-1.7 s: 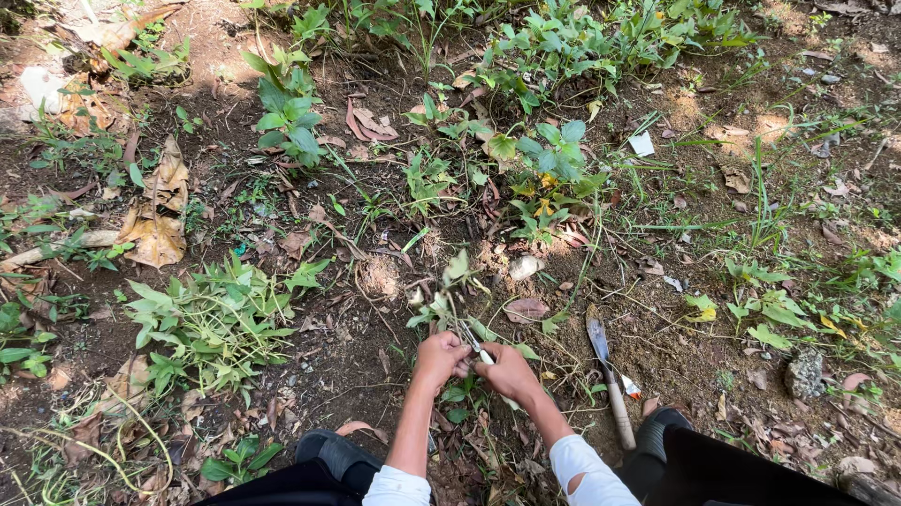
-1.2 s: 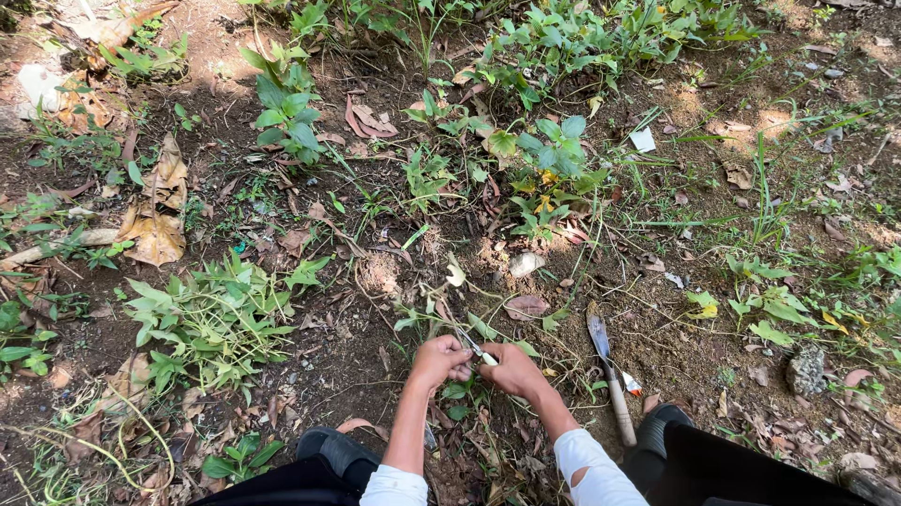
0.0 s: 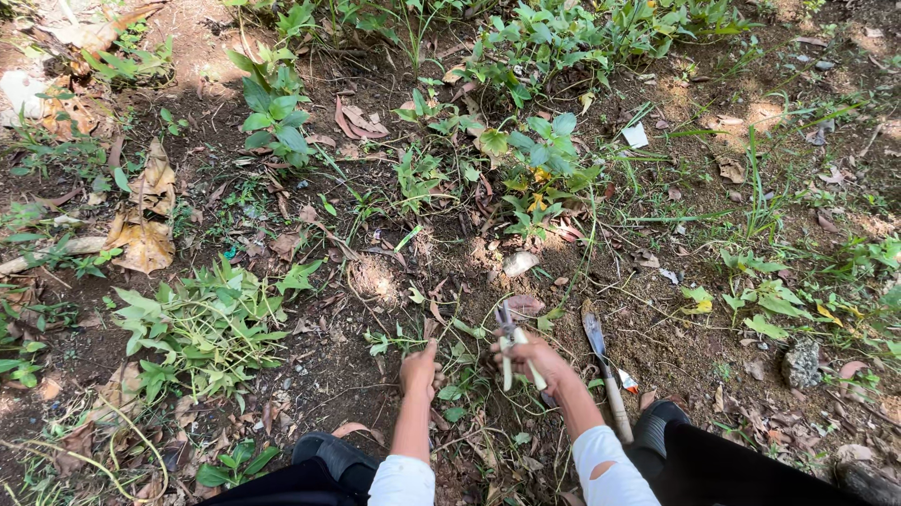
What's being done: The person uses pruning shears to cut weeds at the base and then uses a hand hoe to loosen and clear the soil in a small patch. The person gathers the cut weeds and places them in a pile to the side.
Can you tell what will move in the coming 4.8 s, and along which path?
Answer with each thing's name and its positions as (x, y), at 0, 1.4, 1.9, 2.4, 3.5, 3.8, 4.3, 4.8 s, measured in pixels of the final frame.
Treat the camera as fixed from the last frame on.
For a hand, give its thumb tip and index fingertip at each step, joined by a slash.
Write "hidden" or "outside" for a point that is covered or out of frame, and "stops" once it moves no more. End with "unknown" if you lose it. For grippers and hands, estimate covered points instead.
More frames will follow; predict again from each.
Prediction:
white-handled pruning shears: (512, 342) (476, 369) (476, 427) stops
small leafy vine cutting: (401, 342) (427, 336) (415, 323) (428, 300) (454, 280) (443, 291) (299, 273) hidden
left hand: (434, 345)/(433, 356) (447, 352)/(444, 355) (431, 342)/(427, 343) (436, 339)/(435, 342) (469, 326)/(468, 319) (461, 323)/(458, 320) (310, 291)/(317, 289) (251, 311)/(215, 314)
right hand: (505, 354)/(495, 334) (475, 383)/(476, 386) (508, 348)/(501, 349) (508, 342)/(510, 343) (469, 302)/(471, 290) (456, 305)/(457, 295) (422, 306)/(425, 296) (430, 329)/(427, 319)

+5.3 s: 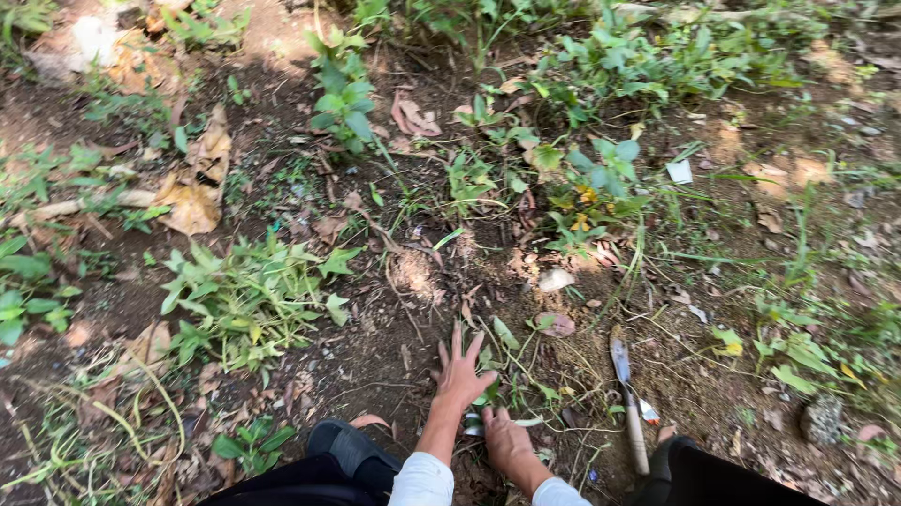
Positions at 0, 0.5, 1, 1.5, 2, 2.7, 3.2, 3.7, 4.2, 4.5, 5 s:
white-handled pruning shears: (496, 426) (559, 395) (622, 327) (657, 325) (666, 322) (723, 334) (726, 362) (685, 364) (718, 402) (721, 399) (698, 389)
long trailing vine: (788, 354) (788, 354) (788, 354) (788, 354) (788, 354) (788, 354) (788, 354) (788, 354) (788, 354) (783, 341) (778, 339)
left hand: (493, 375)/(481, 334) (489, 411)/(486, 388) (509, 427)/(500, 412) (590, 414)/(582, 345) (530, 488)/(554, 428) (594, 362)/(607, 337) (650, 370)/(652, 350) (616, 317)/(616, 314) (707, 371)/(715, 355) (724, 370)/(715, 344) (718, 343)/(720, 342)
right hand: (490, 447)/(492, 418) (547, 392)/(552, 359) (621, 332)/(622, 307) (668, 324)/(642, 309) (682, 319)/(666, 301) (740, 339)/(711, 311) (752, 354)/(739, 338) (680, 352)/(672, 349) (734, 394)/(718, 382) (736, 393)/(719, 384) (714, 384)/(698, 373)

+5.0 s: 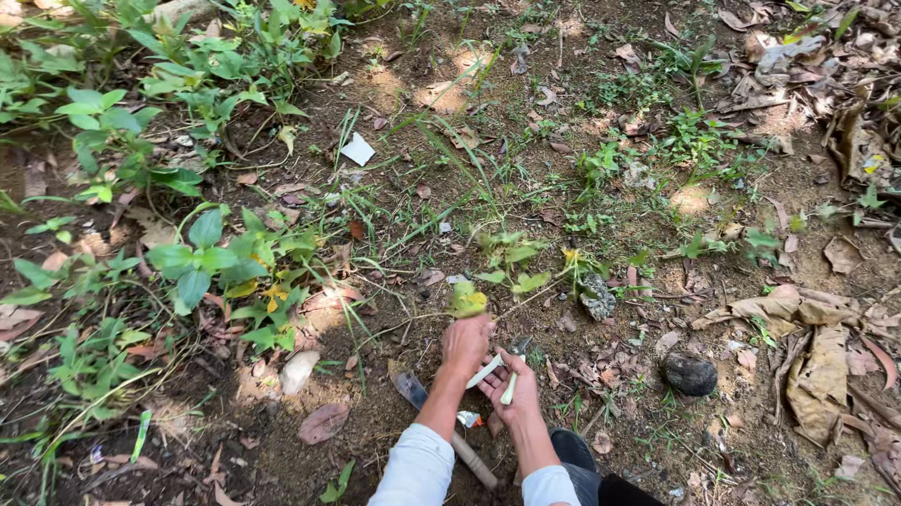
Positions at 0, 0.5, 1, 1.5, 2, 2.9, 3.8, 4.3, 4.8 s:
white-handled pruning shears: (501, 370) (484, 384) (412, 444) (358, 503) outside outside outside (373, 473) (296, 495)
long trailing vine: (528, 278) (542, 293) (376, 392) outside outside outside outside (373, 472) (373, 472)
broad-leaved vine cutting: hidden hidden hidden hidden hidden hidden (260, 466) (273, 437) (193, 430)
left hand: (484, 325)/(487, 319) (466, 370)/(465, 365) (254, 444)/(241, 441) outside outside outside outside (308, 485)/(290, 479) outside
right hand: (509, 355)/(496, 349) (485, 366)/(479, 360) (403, 429)/(397, 421) outside/(334, 492) outside outside outside (358, 499)/(365, 460) outside/(292, 478)

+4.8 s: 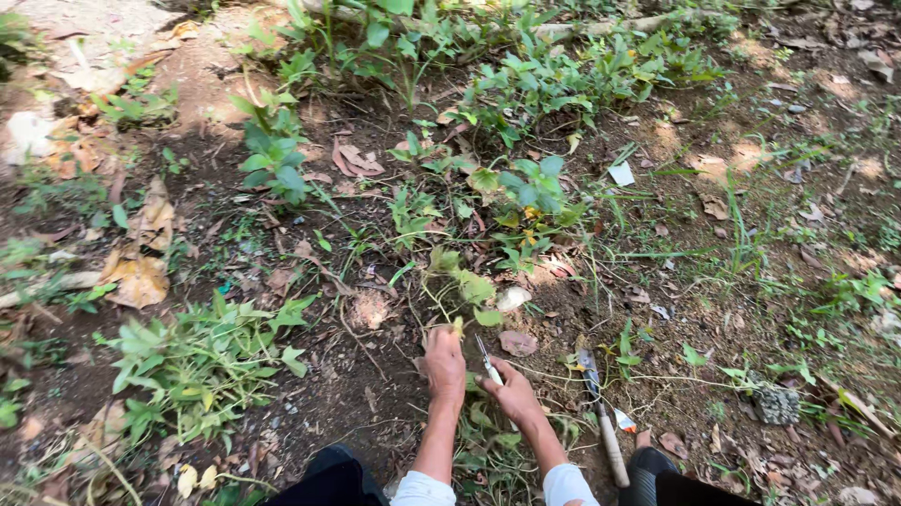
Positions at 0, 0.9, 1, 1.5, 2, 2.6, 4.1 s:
white-handled pruning shears: (491, 370) (482, 371) (518, 370) (587, 395) (513, 412) (483, 411) (560, 426)
long trailing vine: (577, 377) (577, 377) (577, 377) (577, 377) (561, 359) (525, 372) (559, 354)
broad-leaved vine cutting: (459, 285) (282, 323) stops
left hand: (454, 331)/(452, 326) (382, 363)/(373, 349) (429, 369)/(429, 356) (534, 394)/(532, 365) (463, 342)/(455, 339) (431, 376)/(428, 372) (525, 379)/(530, 383)
right hand: (481, 381)/(489, 359) (470, 381)/(479, 363) (507, 374)/(517, 360) (577, 392)/(575, 386) (506, 412)/(498, 402) (473, 413)/(467, 409) (556, 423)/(536, 421)

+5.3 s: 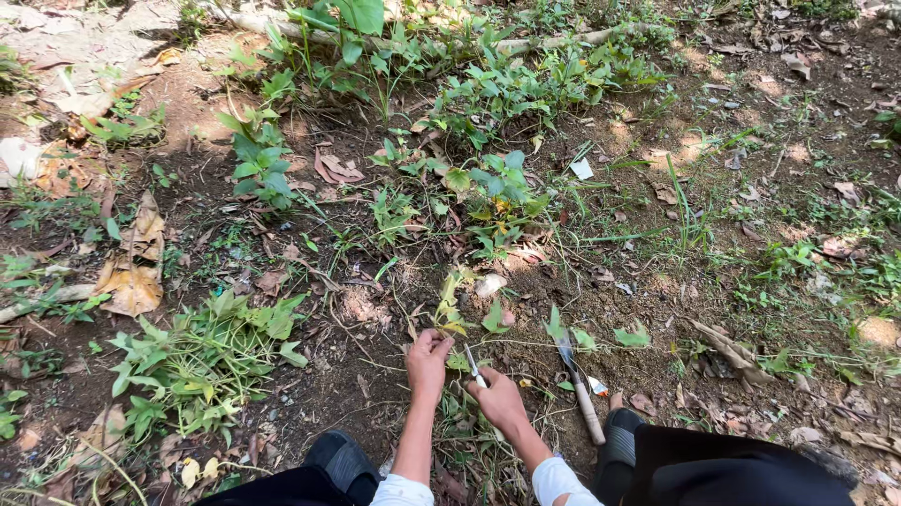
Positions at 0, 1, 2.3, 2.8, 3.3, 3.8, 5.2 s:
white-handled pruning shears: (479, 378) (469, 378) (470, 365) (466, 360) (490, 360) (466, 375) (442, 379)
long trailing vine: (535, 342) (534, 359) (562, 361) stops
pale-leaved vine sprig: (450, 302) (426, 301) (426, 307) (439, 305) (424, 303) (406, 306) hidden
left hand: (450, 342)/(448, 339) (444, 340)/(440, 343) (440, 347)/(439, 347) (448, 348)/(446, 349) (435, 342)/(435, 340) (435, 333)/(432, 334) (379, 331)/(364, 311)
right hand: (471, 385)/(479, 373) (465, 388)/(477, 364) (466, 379)/(469, 358) (462, 372)/(467, 355) (481, 365)/(490, 363) (452, 375)/(451, 375) (441, 372)/(433, 366)

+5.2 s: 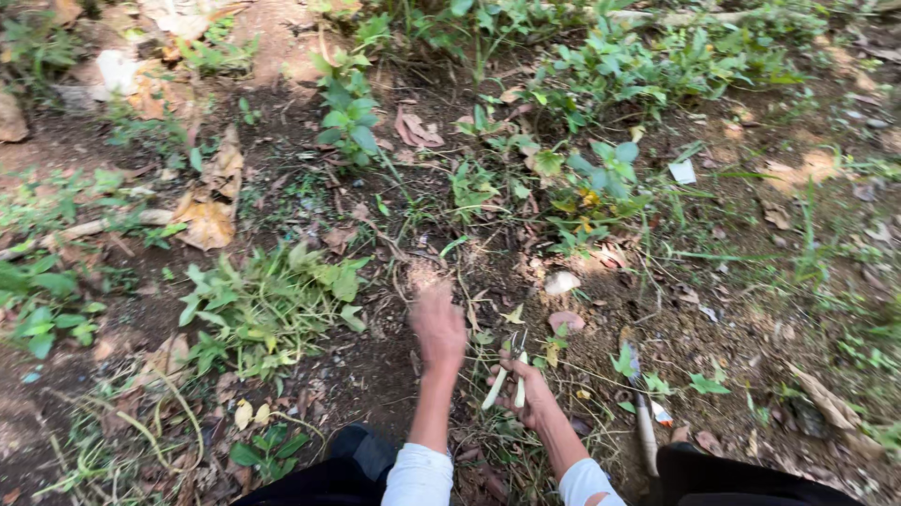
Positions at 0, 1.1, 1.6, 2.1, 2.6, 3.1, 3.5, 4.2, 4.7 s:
white-handled pruning shears: (510, 370) (630, 385) (618, 385) (640, 390) (628, 373) (533, 459) (622, 371) (539, 415) (599, 368)
long trailing vine: (633, 379) (614, 364) (530, 350) (539, 341) hidden hidden hidden hidden hidden
bunch of loose vine trimmings: (500, 422) (500, 422) (500, 422) (519, 408) (556, 394) (469, 379) (556, 404) (573, 447) (573, 447)
left hand: (457, 309)/(445, 286) (516, 345)/(515, 346) (431, 338)/(415, 318) (589, 418)/(597, 360) (555, 364)/(563, 360) (444, 358)/(436, 355) (533, 434)/(542, 409) (549, 316)/(533, 297) (541, 301)/(539, 298)
right hand: (511, 363)/(501, 354) (636, 376)/(632, 359) (607, 389)/(610, 383) (627, 389)/(639, 379) (618, 373)/(629, 366) (518, 451)/(509, 452) (608, 377)/(618, 367) (548, 432)/(542, 412) (587, 367)/(584, 358)

